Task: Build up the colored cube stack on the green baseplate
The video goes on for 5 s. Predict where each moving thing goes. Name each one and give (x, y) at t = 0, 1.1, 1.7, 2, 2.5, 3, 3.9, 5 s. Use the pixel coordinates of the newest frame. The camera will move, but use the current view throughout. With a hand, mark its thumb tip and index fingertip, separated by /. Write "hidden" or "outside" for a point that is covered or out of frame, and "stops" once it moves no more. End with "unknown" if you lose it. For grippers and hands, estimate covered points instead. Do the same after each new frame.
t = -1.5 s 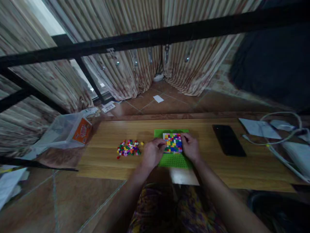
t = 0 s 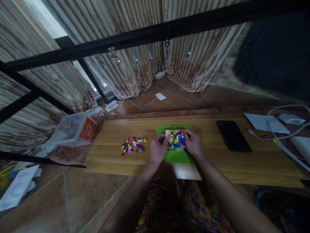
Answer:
left hand: (168, 138)/(167, 137) (134, 152)/(137, 148) (136, 149)/(138, 147) (137, 147)/(138, 146) (158, 146)/(162, 144) (166, 142)/(168, 142) (166, 142)/(167, 143) (167, 139)/(168, 142)

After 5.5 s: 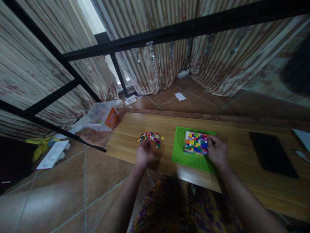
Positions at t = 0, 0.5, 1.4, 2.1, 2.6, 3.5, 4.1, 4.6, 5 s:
left hand: (152, 145)/(154, 143) (152, 145)/(153, 144) (184, 146)/(189, 146) (191, 145)/(196, 142) (190, 145)/(193, 144) (200, 147)/(193, 147) (195, 145)/(191, 147) (194, 145)/(192, 147) (193, 147)/(189, 146)

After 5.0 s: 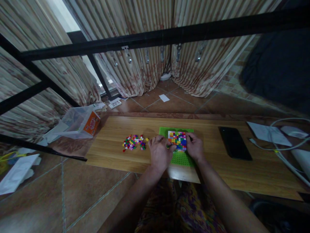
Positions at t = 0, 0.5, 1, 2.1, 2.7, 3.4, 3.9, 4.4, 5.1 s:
left hand: (174, 145)/(170, 146) (134, 152)/(135, 153) (139, 145)/(142, 144) (147, 144)/(149, 145) (171, 145)/(173, 141) (169, 144)/(170, 139) (171, 140)/(169, 134) (173, 140)/(170, 135) (175, 142)/(171, 137)

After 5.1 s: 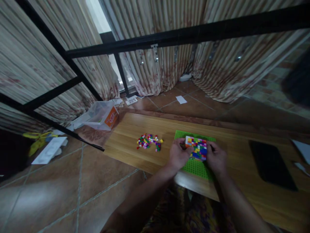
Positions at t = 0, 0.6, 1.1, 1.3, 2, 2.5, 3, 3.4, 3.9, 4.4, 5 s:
small red cube: (138, 148) hidden hidden hidden (187, 148) (189, 148) (187, 147) hidden hidden hidden hidden
left hand: (193, 148)/(188, 142) (141, 151)/(141, 147) (139, 149)/(140, 149) (147, 149)/(148, 149) (184, 149)/(189, 149) (188, 150)/(190, 149) (184, 148)/(187, 145) (186, 147)/(184, 143) (187, 146)/(187, 145) (176, 145)/(177, 144) (137, 145)/(137, 143)

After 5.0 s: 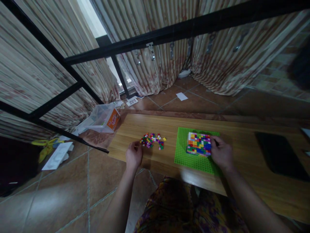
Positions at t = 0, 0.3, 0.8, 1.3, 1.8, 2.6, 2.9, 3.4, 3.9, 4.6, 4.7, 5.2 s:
small red cube: hidden hidden hidden hidden hidden (156, 161) hidden hidden hidden (145, 155) (145, 155) hidden
left hand: (140, 145)/(140, 143) (140, 140)/(141, 137) (143, 137)/(147, 136) (145, 138)/(147, 138) (154, 146)/(152, 145) (157, 161)/(157, 162) (146, 152)/(148, 150) (141, 152)/(143, 148) (140, 149)/(143, 146) (144, 154)/(145, 156) (145, 155)/(146, 157) (144, 148)/(146, 149)
right hand: (210, 138)/(206, 138) (211, 139)/(206, 138) (211, 139)/(206, 138) (210, 139)/(206, 138) (216, 136)/(213, 136) (159, 158)/(158, 158) (154, 148)/(152, 149) (146, 146)/(146, 147) (146, 148)/(146, 148) (146, 154)/(145, 154) (146, 155)/(145, 156) (154, 143)/(151, 144)

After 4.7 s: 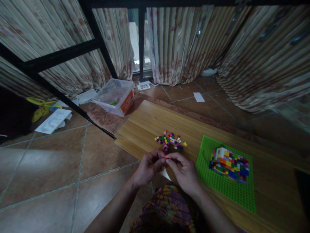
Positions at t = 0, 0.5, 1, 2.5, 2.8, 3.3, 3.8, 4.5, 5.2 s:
left hand: (168, 161)/(166, 162) (161, 148)/(163, 149) (157, 138)/(160, 139) (159, 144)/(160, 145) (159, 145)/(162, 145) (161, 146)/(162, 145) (175, 162)/(171, 173) (163, 152)/(164, 150) (166, 152)/(167, 150)
right hand: (167, 160)/(164, 160) (175, 146)/(170, 146) (172, 143)/(168, 144) (175, 143)/(172, 144) (177, 140)/(174, 141) (176, 141)/(173, 141) (175, 167)/(171, 168) (181, 145)/(175, 144) (179, 142)/(175, 142)

